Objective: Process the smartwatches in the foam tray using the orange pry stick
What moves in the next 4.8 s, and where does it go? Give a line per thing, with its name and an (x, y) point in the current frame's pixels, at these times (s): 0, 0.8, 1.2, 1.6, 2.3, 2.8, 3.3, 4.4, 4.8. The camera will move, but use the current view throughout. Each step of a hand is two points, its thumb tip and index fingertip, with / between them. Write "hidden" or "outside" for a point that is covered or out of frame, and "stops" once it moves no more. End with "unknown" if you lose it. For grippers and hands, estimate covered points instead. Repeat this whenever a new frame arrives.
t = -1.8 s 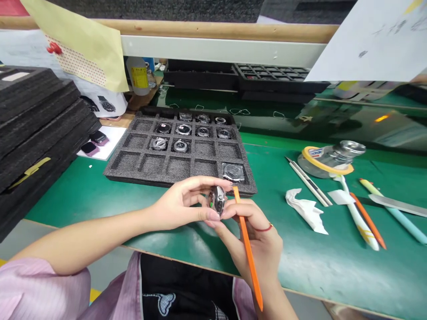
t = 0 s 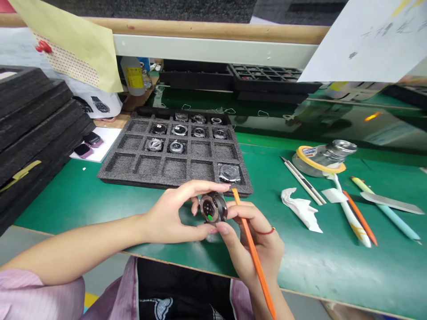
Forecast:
orange pry stick: (254, 254) (252, 256) (250, 256) (258, 255) (249, 256) (265, 263) (257, 263) (245, 216) (261, 225)
round black smartwatch: (213, 208) (214, 212) (214, 212) (218, 209) (211, 210) (206, 173) (200, 171) stops
round black smartwatch: (176, 146) (176, 146) (176, 146) (176, 146) (176, 146) (176, 146) (172, 147) (201, 208) (204, 208)
left hand: (220, 231)/(229, 189) (210, 233)/(233, 196) (210, 229)/(232, 199) (220, 215)/(210, 202) (216, 218)/(222, 188) (210, 185)/(212, 176) (179, 146)/(178, 142) (200, 169)/(216, 201) (205, 178)/(216, 208)
right hand: (216, 218)/(224, 219) (214, 226)/(222, 218) (215, 218)/(220, 216) (220, 220)/(225, 218) (214, 219)/(221, 217) (235, 231)/(232, 224) (229, 235)/(223, 232) (203, 191)/(201, 181) (214, 196)/(216, 199)

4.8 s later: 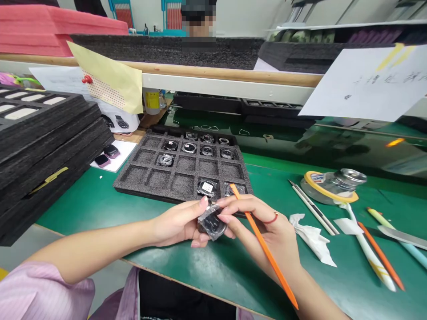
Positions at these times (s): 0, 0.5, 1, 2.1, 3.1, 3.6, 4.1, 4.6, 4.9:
orange pry stick: (264, 246) (253, 238) (260, 239) (297, 233) (266, 245) (228, 253) (236, 250) stops
round black smartwatch: (213, 222) (212, 206) (213, 213) (206, 211) (205, 213) (202, 219) (207, 217) stops
clear protective film: (213, 223) (211, 202) (213, 213) (245, 189) (212, 217) (208, 222) hidden hidden hidden
left hand: (213, 196)/(222, 225) (221, 208)/(214, 213) (208, 192)/(221, 216) (206, 186)/(232, 204) (207, 188)/(234, 212) (213, 194)/(215, 219) (213, 197)/(213, 216) (213, 196)/(218, 219) (214, 198)/(216, 220)
right hand: (221, 213)/(222, 217) (215, 209)/(214, 201) (219, 207)/(225, 210) (248, 192)/(248, 190) (223, 213)/(224, 214) (200, 231)/(203, 203) (199, 238)/(208, 200) (200, 241)/(209, 200) (200, 244)/(209, 202)

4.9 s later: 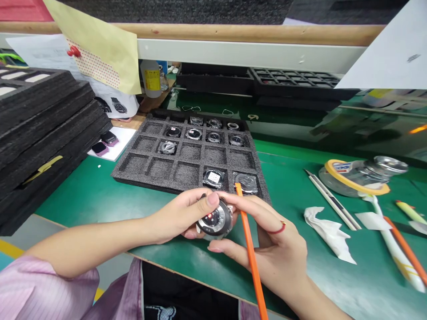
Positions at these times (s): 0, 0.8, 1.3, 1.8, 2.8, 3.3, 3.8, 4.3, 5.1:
orange pry stick: (251, 253) (252, 253) (256, 255) (289, 253) (289, 263) (267, 266) (262, 266) (262, 265) (320, 254)
round black smartwatch: (215, 218) (218, 219) (225, 218) (225, 219) (218, 215) (210, 208) (209, 203) (210, 203) (214, 205)
left hand: (224, 192)/(224, 215) (229, 196)/(222, 218) (226, 200)/(223, 224) (230, 218)/(222, 214) (237, 218)/(225, 213) (238, 219)/(216, 210) (234, 216)/(216, 205) (238, 214)/(218, 208) (229, 200)/(221, 208)
right hand: (205, 242)/(218, 196) (207, 242)/(219, 198) (214, 234)/(226, 202) (232, 232)/(247, 225) (279, 269)/(234, 241) (248, 238)/(241, 238) (239, 228)/(234, 240) (238, 226)/(239, 244) (269, 215)/(277, 210)

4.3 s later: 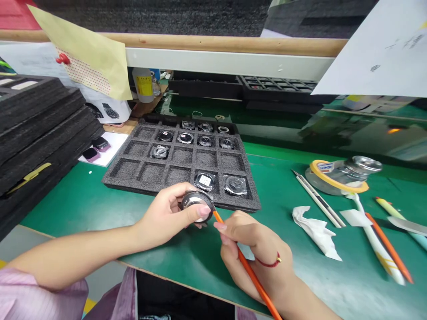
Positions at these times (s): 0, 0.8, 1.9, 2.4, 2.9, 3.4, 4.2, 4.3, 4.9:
orange pry stick: (248, 268) (297, 254) outside (298, 276) (298, 298) (269, 311) (265, 312) (257, 308) (291, 318)
round black smartwatch: (197, 207) (202, 209) (209, 234) (208, 231) (209, 232) stops
left hand: (224, 217)/(206, 212) (214, 204)/(209, 212) (220, 244)/(219, 238) (222, 245)/(221, 238) (222, 244)/(219, 236) (223, 242)/(219, 237) (222, 239)/(218, 234) (222, 239)/(218, 233) (220, 239)/(224, 230)
right hand: (226, 229)/(225, 247) (253, 217)/(258, 213) (405, 155)/(381, 168) (233, 241)/(233, 244) (238, 249)/(239, 260) (238, 261)/(238, 269) (235, 260)/(235, 269) (235, 261)/(234, 270) (245, 258)/(248, 262)

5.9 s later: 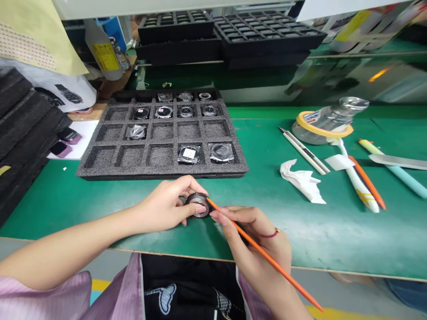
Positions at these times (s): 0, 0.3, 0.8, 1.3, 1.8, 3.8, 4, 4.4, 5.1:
orange pry stick: (264, 253) (265, 262) (286, 264) (267, 252) (247, 274) hidden (339, 176) (276, 236) (273, 235)
left hand: (206, 209)/(204, 199) (206, 208)/(201, 200) (205, 208)/(213, 194) (205, 212)/(205, 199) (206, 210)/(211, 202) (206, 221)/(207, 212) stops
right hand: (221, 218)/(220, 219) (223, 221)/(224, 226) (233, 222)/(232, 225) (221, 219)/(220, 219) (224, 239)/(223, 246) unknown

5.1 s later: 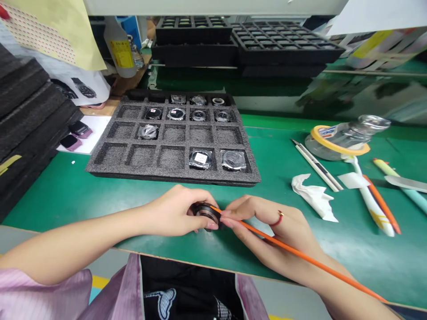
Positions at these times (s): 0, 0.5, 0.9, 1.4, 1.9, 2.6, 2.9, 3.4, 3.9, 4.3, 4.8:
orange pry stick: (295, 252) (299, 267) (284, 275) (273, 259) (287, 275) (288, 289) (303, 274) (271, 273) (264, 276) (249, 290) (384, 214)
left hand: (218, 228)/(217, 218) (219, 226)/(217, 217) (218, 222)/(218, 215) (217, 217)/(215, 209) (217, 218)/(215, 211) (218, 215)/(219, 205) (219, 213)/(222, 206) (217, 209)/(218, 202) (218, 209)/(217, 203) (218, 209)/(215, 203) (223, 200)/(216, 190)
right hand: (226, 218)/(233, 230) (234, 225)/(237, 239) (232, 227)/(239, 241) (227, 219)/(232, 227) (229, 222)/(233, 231) (230, 234)/(230, 244) (250, 224)/(247, 222) (233, 229)/(234, 236) (230, 231)/(232, 238) (224, 240)/(223, 249) (357, 190)/(342, 181)

